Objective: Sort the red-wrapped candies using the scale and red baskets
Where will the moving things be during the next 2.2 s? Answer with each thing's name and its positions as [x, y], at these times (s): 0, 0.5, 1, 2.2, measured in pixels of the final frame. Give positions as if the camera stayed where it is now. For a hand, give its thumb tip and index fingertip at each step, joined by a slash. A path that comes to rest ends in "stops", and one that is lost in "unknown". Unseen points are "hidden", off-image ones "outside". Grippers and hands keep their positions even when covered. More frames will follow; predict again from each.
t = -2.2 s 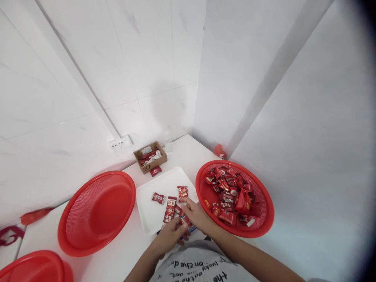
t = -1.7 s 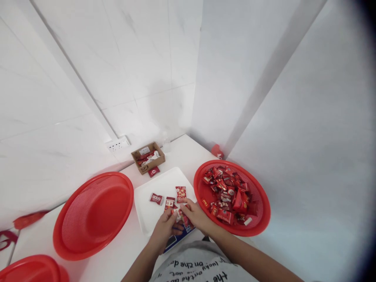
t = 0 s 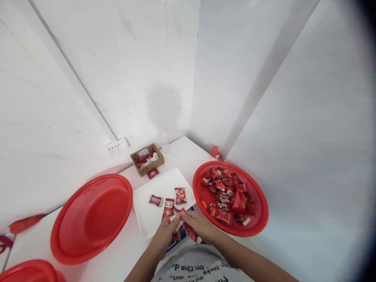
red and white candy with round logo: [175, 219] hidden hidden [162, 192]
left hand: [180, 212]/[182, 230] [180, 214]/[180, 233] [171, 211]/[180, 234] [182, 210]/[181, 219]
right hand: [180, 210]/[182, 228] [177, 216]/[176, 224] [172, 216]/[172, 224] [178, 211]/[179, 213]

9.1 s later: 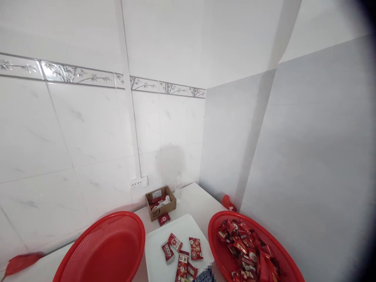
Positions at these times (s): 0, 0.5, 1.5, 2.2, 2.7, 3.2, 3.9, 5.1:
small dark red GOOD candy: [167, 251] [167, 251] [167, 251] [159, 238] hidden hidden [156, 248] [101, 274]
long red and white candy bar: [182, 266] [182, 266] hidden hidden [167, 266] hidden hidden [118, 268]
red candy packet with gold and white print: [196, 248] [196, 248] [196, 248] [185, 246] [186, 249] [186, 249] [186, 249] [184, 244]

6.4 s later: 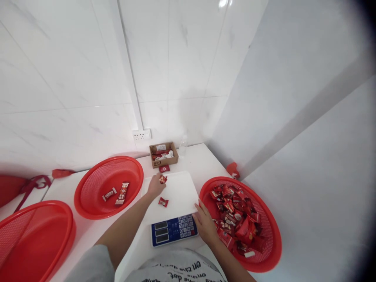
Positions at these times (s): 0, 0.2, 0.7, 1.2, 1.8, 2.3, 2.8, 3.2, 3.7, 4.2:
red candy packet with gold and white print: [163, 179] [140, 173] hidden hidden hidden hidden hidden hidden hidden hidden
small red candy: [163, 202] [163, 202] [162, 201] [132, 184] hidden hidden hidden hidden hidden hidden
red and purple packet with yellow label: hidden hidden hidden hidden hidden hidden hidden hidden [218, 199] [195, 199]
red and cream floral packet: hidden hidden hidden hidden hidden hidden hidden hidden [217, 202] [197, 206]
left hand: [161, 184]/[162, 178] [143, 177]/[141, 170] [164, 210]/[171, 207] [132, 187]/[131, 179] [160, 202]/[160, 194] [156, 207]/[155, 199] [161, 204]/[161, 197] [162, 204]/[161, 196] [148, 187]/[139, 182] [192, 198]/[193, 197]

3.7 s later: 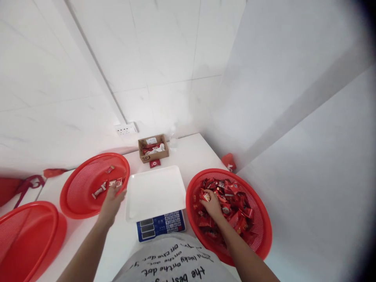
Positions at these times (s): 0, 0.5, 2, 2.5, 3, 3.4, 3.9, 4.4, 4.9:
red and purple packet with yellow label: [205, 196] [172, 202] [140, 201] stops
red and cream floral packet: [207, 197] [178, 206] [143, 214] [123, 219] [99, 235] [99, 236] [95, 253] [103, 254] [122, 228]
left hand: [126, 188]/[119, 182] [171, 199]/[175, 196] [139, 204]/[143, 212] [116, 223]/[124, 225] [92, 244]/[98, 249] [93, 240]/[101, 248] [81, 265]/[90, 269] [101, 259]/[102, 264] [120, 235]/[126, 228]
right hand: [203, 200]/[203, 191] [174, 211]/[171, 197] [145, 206]/[146, 214] [123, 219]/[134, 233] [92, 246]/[112, 255] [84, 255]/[111, 250] outside/[110, 277] outside/[122, 266] [118, 236]/[121, 229]

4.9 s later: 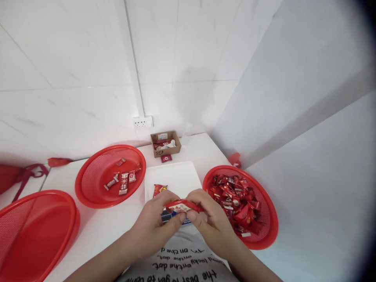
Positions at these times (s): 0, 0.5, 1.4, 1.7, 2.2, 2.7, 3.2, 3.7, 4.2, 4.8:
red and cream floral packet: [184, 208] [182, 209] [172, 223] [169, 233] [168, 233] [184, 215] [204, 203] [223, 205] [209, 212] [189, 215]
left hand: [184, 213]/[184, 209] [175, 213]/[179, 211] [167, 232]/[167, 234] [161, 243]/[162, 246] [160, 244]/[159, 251] [179, 224]/[176, 234] [206, 208]/[203, 213] [233, 210]/[231, 209] [211, 218]/[206, 224] [193, 223]/[196, 221]
right hand: [188, 212]/[183, 208] [184, 214]/[177, 211] [172, 233]/[168, 234] [170, 243]/[165, 244] [168, 246]/[163, 244] [184, 225]/[179, 226] [205, 212]/[202, 212] [219, 211]/[211, 206] [205, 213]/[201, 218] [191, 223]/[184, 222]

